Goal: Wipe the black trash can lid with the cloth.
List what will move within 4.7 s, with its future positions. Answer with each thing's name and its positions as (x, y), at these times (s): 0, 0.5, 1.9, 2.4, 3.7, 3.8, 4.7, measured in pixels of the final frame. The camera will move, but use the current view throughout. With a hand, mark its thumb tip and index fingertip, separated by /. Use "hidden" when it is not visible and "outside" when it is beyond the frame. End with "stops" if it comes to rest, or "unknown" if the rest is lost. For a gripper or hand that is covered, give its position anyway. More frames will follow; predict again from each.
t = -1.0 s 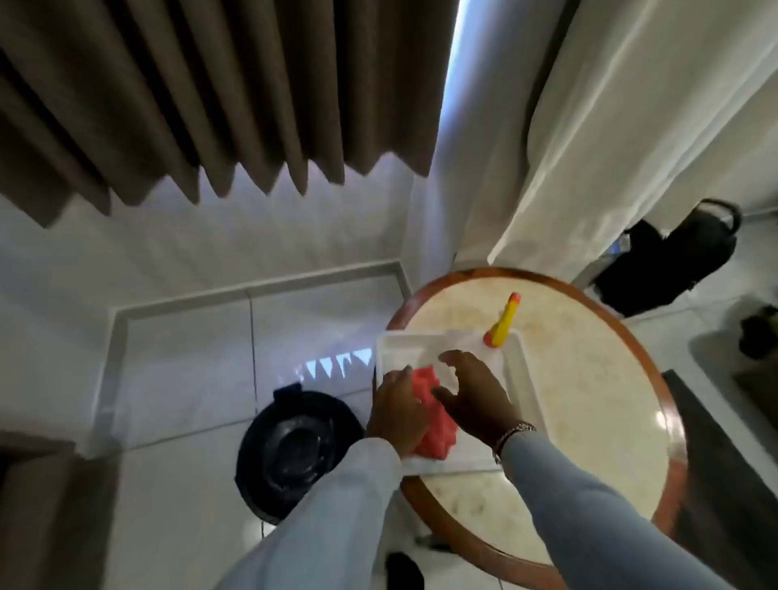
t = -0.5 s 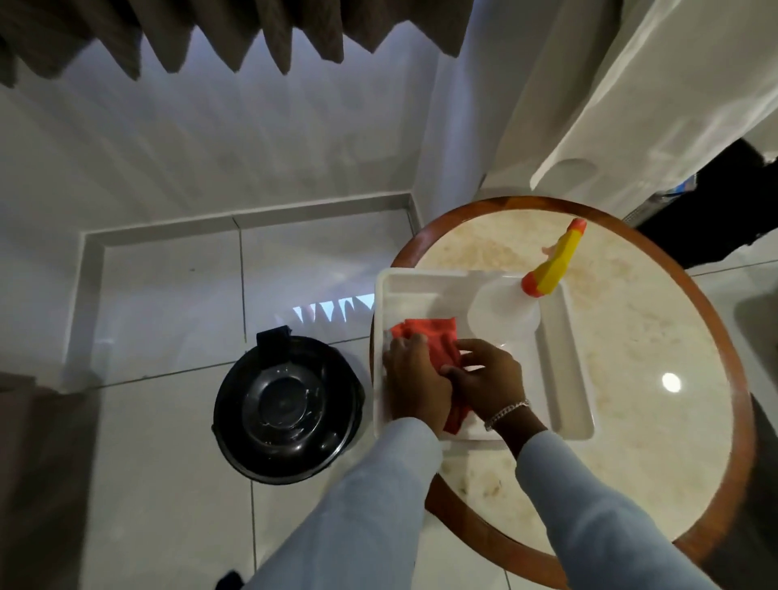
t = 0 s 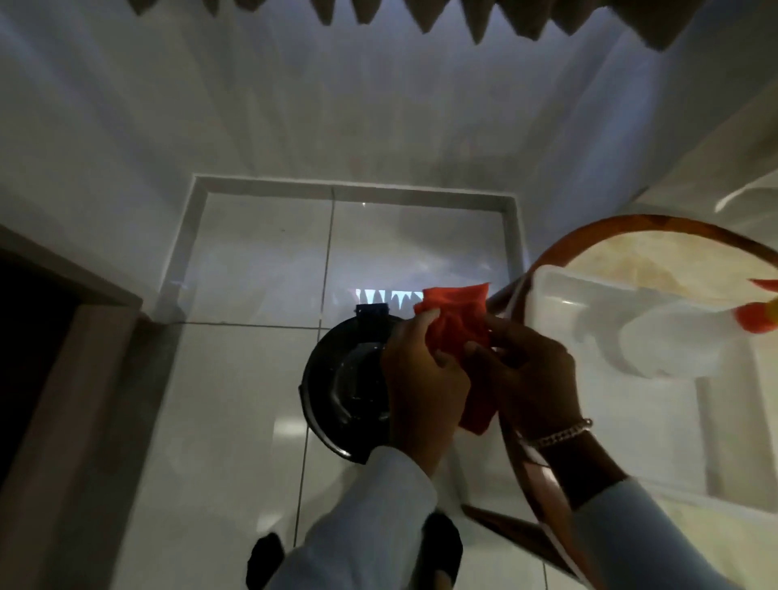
red cloth: (462, 347) (375, 378) (395, 373) (401, 365) (397, 399) (421, 390) (424, 397)
left hand: (440, 346)/(440, 307) (320, 367)/(320, 342) (339, 366)/(339, 342) (356, 364)/(354, 336) stops
right hand: (468, 350)/(479, 319) (374, 368)/(390, 346) (372, 380)/(381, 355) (374, 365)/(389, 342) (379, 422)/(383, 390) (404, 397)/(413, 369) (414, 402)/(415, 385)

